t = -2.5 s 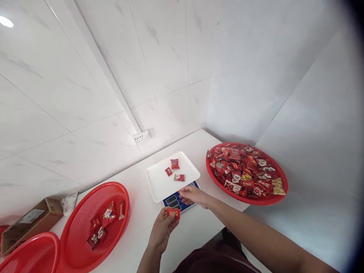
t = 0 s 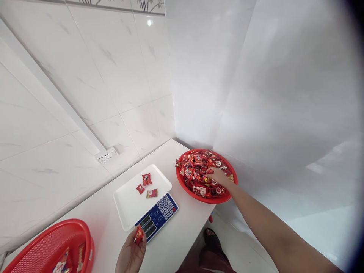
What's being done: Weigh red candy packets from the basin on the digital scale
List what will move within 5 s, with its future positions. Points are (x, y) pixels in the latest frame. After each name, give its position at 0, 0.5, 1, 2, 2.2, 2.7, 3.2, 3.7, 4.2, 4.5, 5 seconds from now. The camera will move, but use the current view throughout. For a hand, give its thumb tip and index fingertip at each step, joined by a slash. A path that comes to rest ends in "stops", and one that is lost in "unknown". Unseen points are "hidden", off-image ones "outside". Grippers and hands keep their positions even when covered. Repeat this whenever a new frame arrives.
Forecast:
orange-red candy packet strip: (139, 234) (139, 237) (139, 239) (147, 231) (163, 220) (150, 231) (137, 228) (130, 242) (137, 243) (150, 242) (164, 221)
dark red packet with white characters: hidden hidden hidden hidden (180, 186) (150, 213) (146, 200) (138, 205) stops
small orange-red candy packet: hidden hidden hidden hidden hidden hidden hidden (159, 205) (139, 197) stops
red candy packet with white print: hidden hidden hidden hidden hidden (150, 228) (131, 245) (125, 260) (133, 264) (144, 269) (128, 272)
left hand: (138, 229)/(139, 226) (138, 232)/(138, 228) (137, 234)/(138, 231) (147, 224)/(146, 220) (157, 208)/(160, 208) (147, 216)/(149, 216) (134, 226)/(136, 224) (129, 241)/(130, 240) (137, 242)/(137, 240) (150, 240)/(153, 238) (134, 248)/(135, 245)
right hand: (207, 175)/(207, 174) (206, 173)/(209, 174) (203, 174)/(206, 174) (208, 168)/(207, 167) (182, 182)/(182, 180) (145, 217)/(145, 212) (145, 207)/(143, 197) (160, 209)/(158, 198) (150, 209)/(151, 202) (148, 247)/(149, 252) (164, 223)/(167, 226)

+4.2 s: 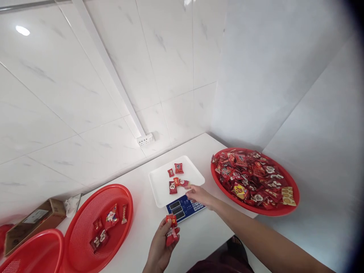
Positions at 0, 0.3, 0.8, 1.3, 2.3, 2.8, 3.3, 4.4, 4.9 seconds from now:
orange-red candy packet strip: (171, 220) (185, 223) (199, 210) (201, 205) (190, 211) (184, 220) (195, 206) (190, 229) (188, 236)
red candy packet with white print: (172, 236) (185, 245) (169, 242) (166, 241) (171, 228) (178, 234) (171, 197) (168, 181) (168, 181)
left hand: (172, 219)/(171, 217) (186, 222)/(188, 221) (170, 223)/(170, 221) (168, 223)/(167, 217) (172, 213)/(171, 203) (174, 212)/(175, 205) (167, 189)/(167, 188) (186, 227)/(190, 227) (192, 231)/(192, 232)
right hand: (184, 195)/(184, 189) (185, 228)/(184, 232) (199, 212)/(201, 215) (201, 206)/(202, 208) (193, 214)/(190, 217) (185, 222)/(182, 224) (195, 204)/(194, 209) (190, 227)/(190, 233) (190, 234)/(194, 242)

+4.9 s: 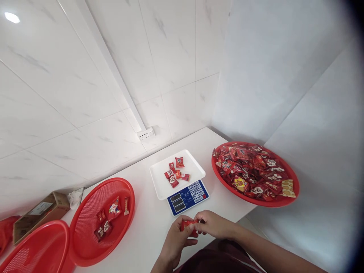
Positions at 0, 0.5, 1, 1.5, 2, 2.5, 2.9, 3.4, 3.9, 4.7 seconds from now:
orange-red candy packet strip: (189, 226) (188, 216) (179, 224) (191, 229) (192, 230) (192, 229) (186, 228) (162, 219) (150, 222) (144, 220)
left hand: (193, 222)/(193, 223) (185, 213)/(185, 215) (183, 221)/(180, 216) (195, 225)/(192, 226) (192, 223)/(191, 227) (194, 224)/(192, 228) (187, 221)/(185, 226) (158, 213)/(159, 216) (148, 216)/(147, 220) (142, 211)/(139, 210)
right hand: (191, 225)/(195, 231) (190, 209)/(195, 211) (185, 193)/(186, 197) (194, 230)/(193, 229) (195, 229)/(193, 229) (194, 230)/(195, 232) (189, 221)/(190, 225) (180, 179)/(175, 174) (179, 169)/(177, 160) (183, 161)/(181, 160)

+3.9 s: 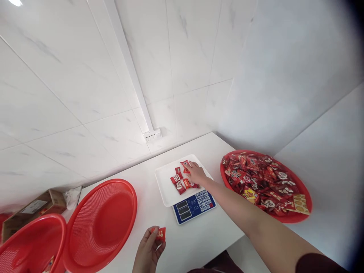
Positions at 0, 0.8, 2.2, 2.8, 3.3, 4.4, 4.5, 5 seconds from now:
square red candy packet: (185, 165) (189, 167) (117, 223) stops
red and gold candy packet: (195, 185) (195, 185) (195, 185) (195, 185) (195, 185) (192, 184) (192, 183) (140, 201)
small red candy packet: (178, 171) (178, 171) (178, 171) (178, 174) (123, 209) stops
orange-red candy packet strip: (161, 234) (154, 232) (164, 239) (165, 235) (170, 232) (169, 238) (170, 237) (163, 237)
red candy packet with white print: (175, 179) (175, 179) (176, 179) (115, 210) stops
left hand: (160, 228)/(157, 230) (152, 221)/(148, 219) (165, 223)/(166, 221) (164, 228)/(163, 223) (169, 224)/(168, 220) (168, 229)/(167, 225) (169, 229)/(168, 225) (161, 238)/(159, 229)
right hand: (188, 174)/(184, 165) (192, 166)/(190, 166) (175, 180)/(173, 176) (179, 179)/(175, 178) (172, 189)/(172, 183) (192, 188)/(187, 182) (194, 186)/(188, 183) (146, 200)/(146, 188)

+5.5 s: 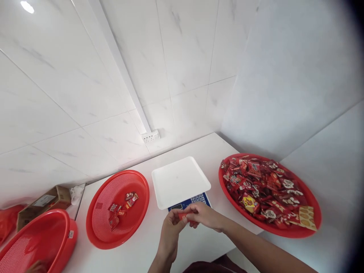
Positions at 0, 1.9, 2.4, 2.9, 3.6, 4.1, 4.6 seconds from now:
orange-red candy packet strip: (183, 216) (179, 178) stops
large red snack packet: hidden hidden hidden hidden (251, 196) (205, 215) (190, 219)
right hand: (185, 216)/(183, 217) (232, 204)/(228, 200) (261, 201)/(254, 196) (243, 177)/(241, 175) (262, 192)/(261, 194) (231, 183)/(229, 175) (234, 187)/(230, 174)

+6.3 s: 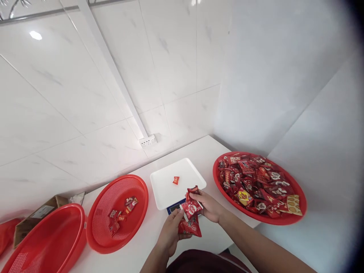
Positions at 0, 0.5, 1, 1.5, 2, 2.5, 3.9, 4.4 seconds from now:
large red snack packet: (190, 225) (182, 226) (163, 231) (164, 231) (164, 233) (163, 232) (174, 234) (172, 239)
red KitKat packet: (191, 208) (180, 213) (160, 218) (161, 218) (161, 220) (161, 219) (172, 219) (171, 223)
red packet with white lettering: hidden (188, 197) (183, 183) stops
dark red candy packet: (193, 191) (189, 188) (188, 174) (190, 169) (188, 172) hidden hidden hidden
small dark red and white candy: hidden hidden hidden hidden hidden hidden (225, 169) (184, 173)
left hand: (184, 207)/(188, 212) (176, 212)/(180, 212) (156, 220)/(158, 220) (156, 219)/(159, 219) (157, 220)/(159, 219) (158, 223)/(157, 219) (167, 218)/(167, 221) (166, 222)/(167, 223)
right hand: (188, 194)/(190, 193) (185, 189)/(186, 189) (184, 172)/(185, 174) (187, 169)/(187, 170) (188, 176)/(187, 171) (185, 176)/(184, 176) (226, 170)/(221, 169) (191, 189)/(186, 185)

